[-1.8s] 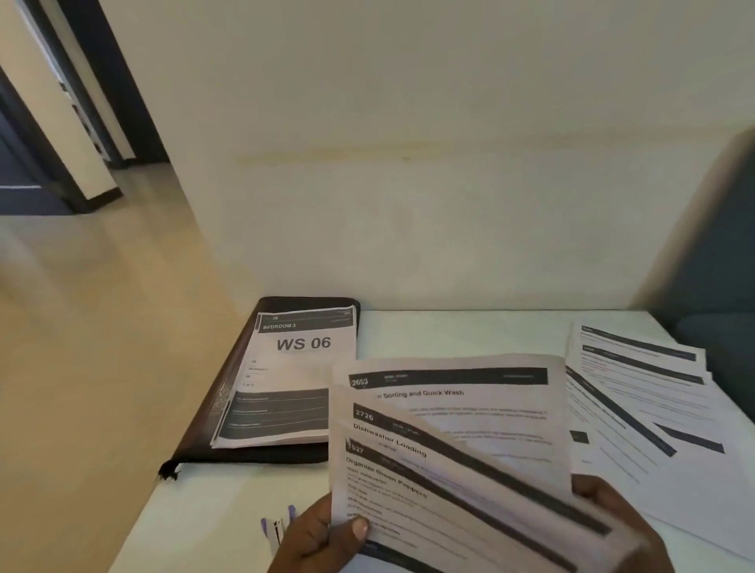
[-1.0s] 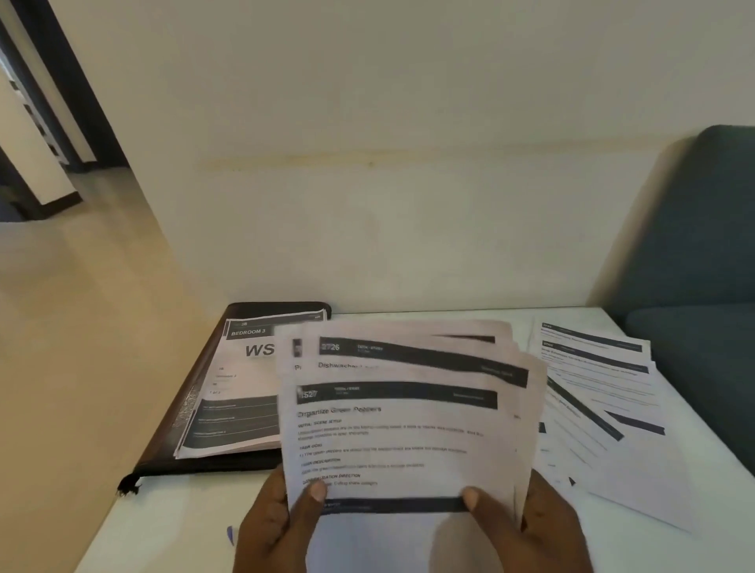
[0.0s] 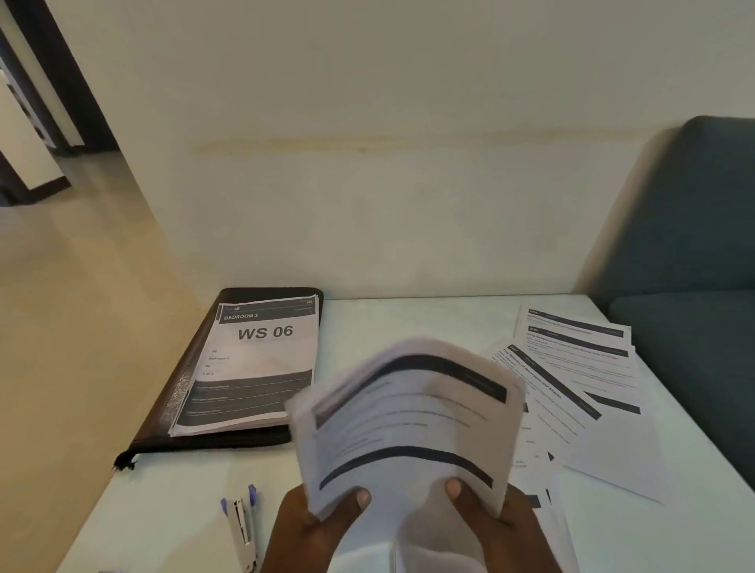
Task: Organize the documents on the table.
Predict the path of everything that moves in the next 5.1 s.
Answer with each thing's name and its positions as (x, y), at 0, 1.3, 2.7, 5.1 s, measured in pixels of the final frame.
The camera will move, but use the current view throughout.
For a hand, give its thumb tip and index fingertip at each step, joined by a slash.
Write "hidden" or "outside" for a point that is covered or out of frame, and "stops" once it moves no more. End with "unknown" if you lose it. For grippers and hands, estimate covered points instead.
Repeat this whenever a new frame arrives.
stack of printed sheets headed Organize Green Peppers: (407, 455) (238, 410) (368, 465) (325, 444)
printed sheet on table and chair arrangement: (537, 496) (480, 511) (486, 459) hidden
left hand: (375, 496)/(372, 473) (230, 452)/(203, 415) (339, 481)/(325, 456) (292, 455)/(282, 434)
right hand: (441, 483)/(449, 472) (533, 504)/(560, 515) (507, 503)/(483, 459) (579, 462)/(568, 463)

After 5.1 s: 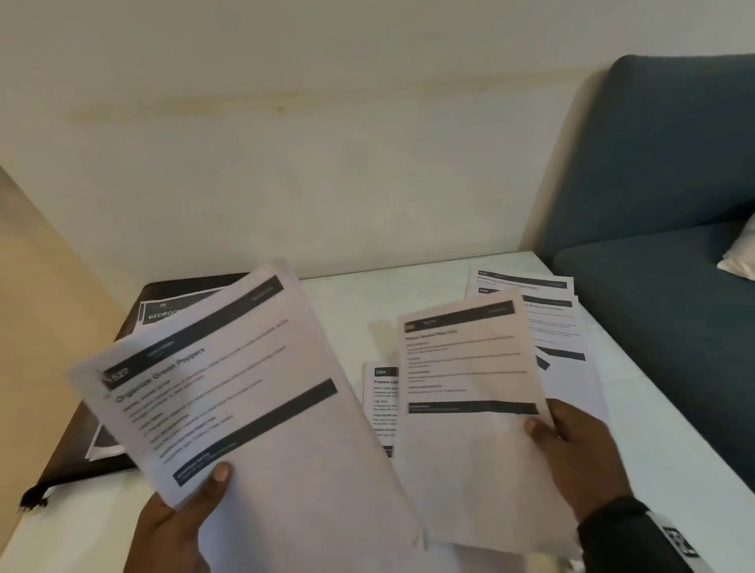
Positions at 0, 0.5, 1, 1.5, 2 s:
stack of printed sheets headed Organize Green Peppers: (265, 443) (315, 467) hidden hidden hidden
left hand: (226, 462)/(214, 440) (269, 482)/(267, 458) unknown
right hand: (531, 418)/(521, 420) (405, 452)/(384, 453) unknown

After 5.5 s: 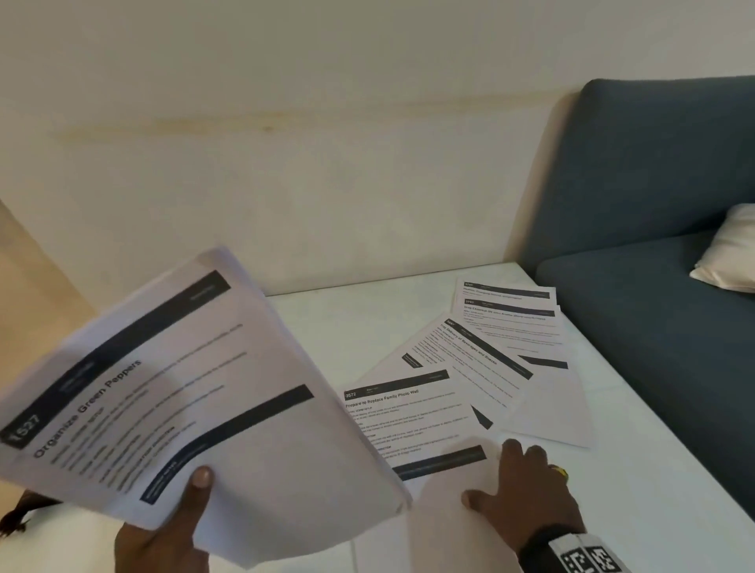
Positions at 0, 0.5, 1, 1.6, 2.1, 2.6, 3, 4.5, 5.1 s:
stack of printed sheets headed Organize Green Peppers: hidden hidden (262, 446) (341, 436) (370, 460) (377, 464) (379, 444) (177, 419) (169, 417)
printed sheet on beverages and snacks: (460, 372) (460, 372) (460, 372) (460, 372) (460, 372) (460, 372) (460, 372) (387, 502) (387, 517)

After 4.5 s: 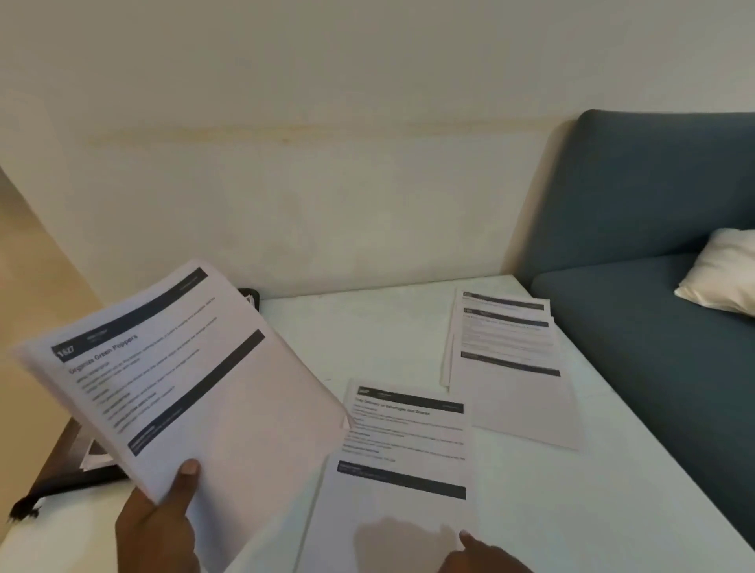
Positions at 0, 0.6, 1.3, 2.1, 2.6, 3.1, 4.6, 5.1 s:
stack of printed sheets headed Organize Green Peppers: (195, 408) (188, 406) (222, 401) (241, 409) (348, 433) (372, 445) hidden hidden
printed sheet on beverages and snacks: (399, 484) (395, 503) (413, 485) hidden hidden hidden hidden hidden
printed sheet with two dark bars: hidden hidden hidden (439, 469) (464, 431) (456, 431) hidden hidden
left hand: (195, 459)/(172, 452) (186, 453)/(168, 446) (217, 455)/(201, 440) (229, 454)/(217, 440) (319, 464)/(307, 458) (339, 462)/(330, 448) unknown
right hand: (424, 561)/outside (421, 519)/(465, 482) (454, 488)/(464, 478) (479, 468)/(487, 474) (497, 445)/(477, 434) (449, 443)/(434, 439) unknown

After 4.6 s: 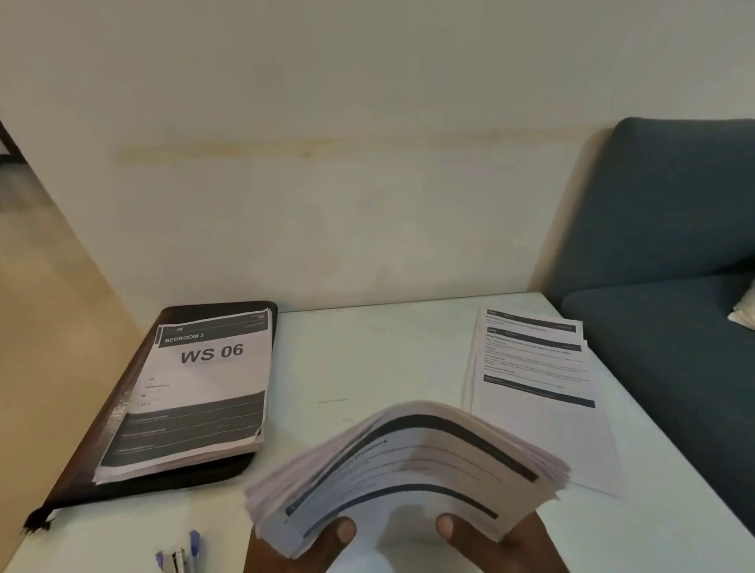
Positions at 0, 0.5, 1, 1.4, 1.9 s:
stack of printed sheets headed Organize Green Peppers: hidden hidden (383, 451) (331, 429) (283, 419)
printed sheet with two dark bars: (540, 402) (540, 402) (540, 402) (541, 401) (492, 519)

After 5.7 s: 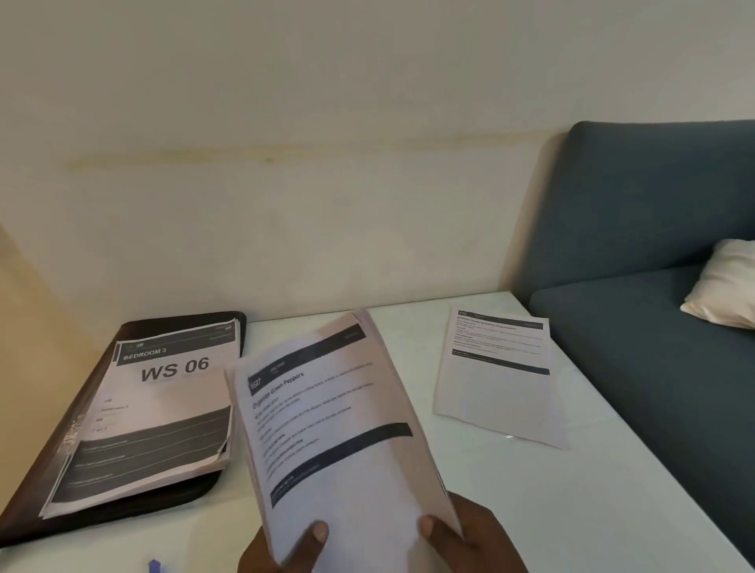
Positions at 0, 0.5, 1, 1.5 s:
printed sheet on drawer organization: (500, 372) (467, 431) (426, 506) (414, 519)

